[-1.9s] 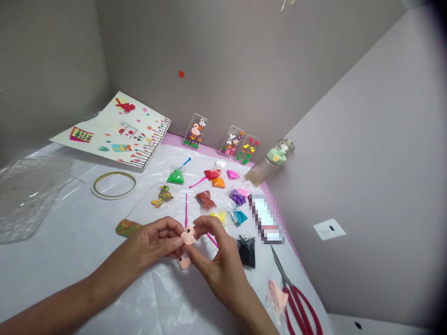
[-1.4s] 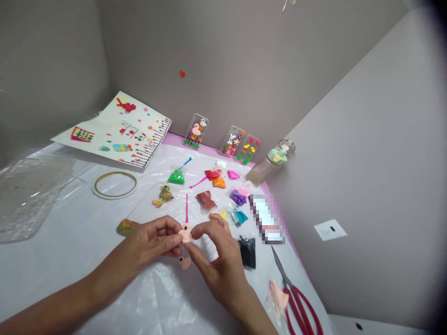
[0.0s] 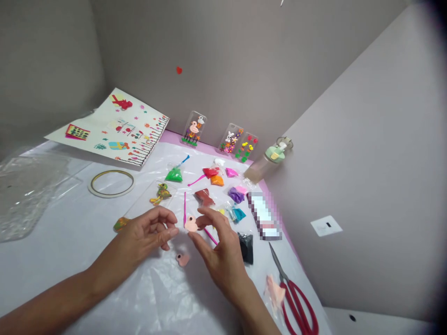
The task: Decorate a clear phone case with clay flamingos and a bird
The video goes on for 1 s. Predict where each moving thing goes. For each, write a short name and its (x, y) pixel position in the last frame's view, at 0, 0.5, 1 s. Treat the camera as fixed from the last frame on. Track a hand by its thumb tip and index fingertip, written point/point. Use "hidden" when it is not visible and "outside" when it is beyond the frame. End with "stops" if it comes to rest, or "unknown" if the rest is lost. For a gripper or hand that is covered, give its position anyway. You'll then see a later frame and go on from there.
peach clay flamingo body: (191, 223) (182, 236) (181, 239)
left hand: (178, 224)/(173, 226) (173, 215)/(169, 218) (171, 213)/(167, 216)
right hand: (194, 232)/(196, 212) (186, 243)/(180, 242) (191, 262)/(187, 258)

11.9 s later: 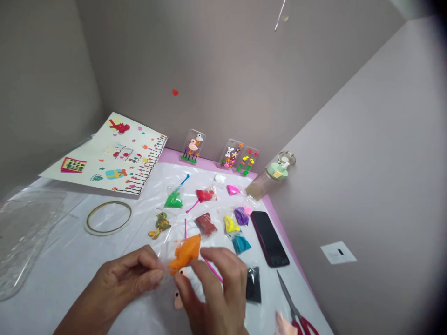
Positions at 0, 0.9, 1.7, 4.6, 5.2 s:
bag of orange clay: (184, 253) (177, 271) (182, 287) (221, 252) (223, 258)
small orange clay piece: hidden hidden hidden (161, 266) (170, 275)
left hand: (163, 267)/(152, 284) (160, 278)/(144, 298) (165, 286)/(170, 286) (161, 259)/(160, 251) (170, 271)/(168, 268)
right hand: (185, 271)/(189, 262) (169, 300)/(164, 318) (170, 297)/(173, 261) (223, 233)/(219, 229) (170, 280)/(168, 284)

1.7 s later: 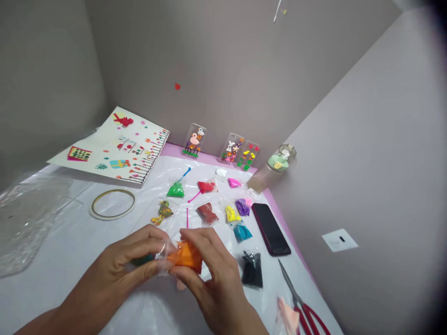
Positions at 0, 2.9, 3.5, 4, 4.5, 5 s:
bag of orange clay: (185, 257) (223, 234) stops
small orange clay piece: hidden (164, 244) (173, 251) (175, 251) (173, 252) (177, 253)
left hand: (169, 261)/(173, 262) (164, 236)/(163, 232) (174, 247)/(171, 248) (176, 251)/(172, 254) (175, 250)/(169, 249) (173, 257)/(167, 259)
right hand: (173, 268)/(177, 233) (225, 218)/(220, 215) (173, 254)/(172, 257) (179, 249)/(172, 253) (175, 255)/(165, 249) (176, 251)/(172, 253)

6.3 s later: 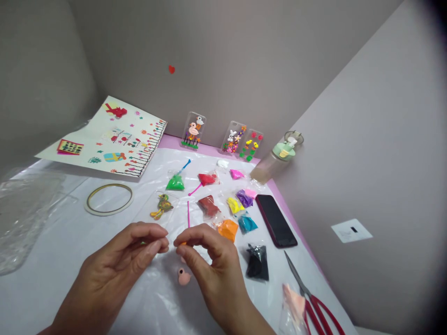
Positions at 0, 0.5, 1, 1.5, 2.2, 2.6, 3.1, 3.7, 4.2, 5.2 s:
small orange clay piece: (182, 245) (174, 248) (170, 252) (168, 252) (163, 237) (167, 241) hidden hidden hidden (161, 238)
left hand: (158, 245)/(158, 238) (167, 254)/(168, 245) (165, 255)/(173, 253) (163, 252)/(170, 255) (160, 237)/(163, 236) (162, 240)/(168, 234) (162, 232)/(170, 246) (165, 241)/(164, 238) (161, 231)/(166, 241) (164, 239)/(160, 234)
right hand: (178, 247)/(171, 248) (171, 248)/(174, 244) (167, 250)/(171, 248) (170, 252)/(163, 254) (187, 232)/(175, 238) (180, 240)/(184, 245) (181, 235)/(180, 233) (180, 241)/(180, 239) (188, 233)/(182, 238) (204, 219)/(202, 230)

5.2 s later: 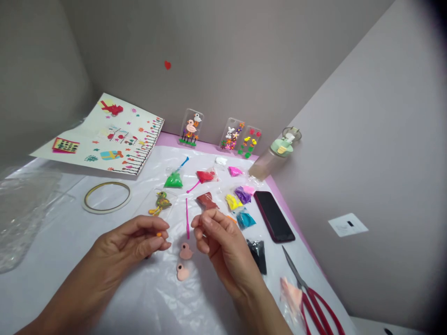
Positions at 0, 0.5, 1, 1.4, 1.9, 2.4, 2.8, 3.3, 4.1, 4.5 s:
small orange clay piece: (159, 234) hidden hidden hidden (164, 234) (167, 237) (166, 242) (170, 245) stops
left hand: (162, 235)/(159, 231) (161, 227)/(158, 235) (161, 225)/(160, 234) (164, 230)/(163, 232) (167, 234)/(162, 233) (166, 240)/(164, 235) (165, 243)/(164, 243) (167, 248)/(166, 244) (172, 245)/(168, 245) (172, 247)/(166, 246)
right hand: (201, 214)/(200, 225) (194, 221)/(197, 222) (206, 216)/(203, 220) (190, 239)/(198, 243) (189, 264)/(189, 256) (184, 254)/(187, 249) (179, 257)/(182, 249) (172, 263)/(182, 249) (170, 262)/(181, 254) (172, 256)/(180, 252)

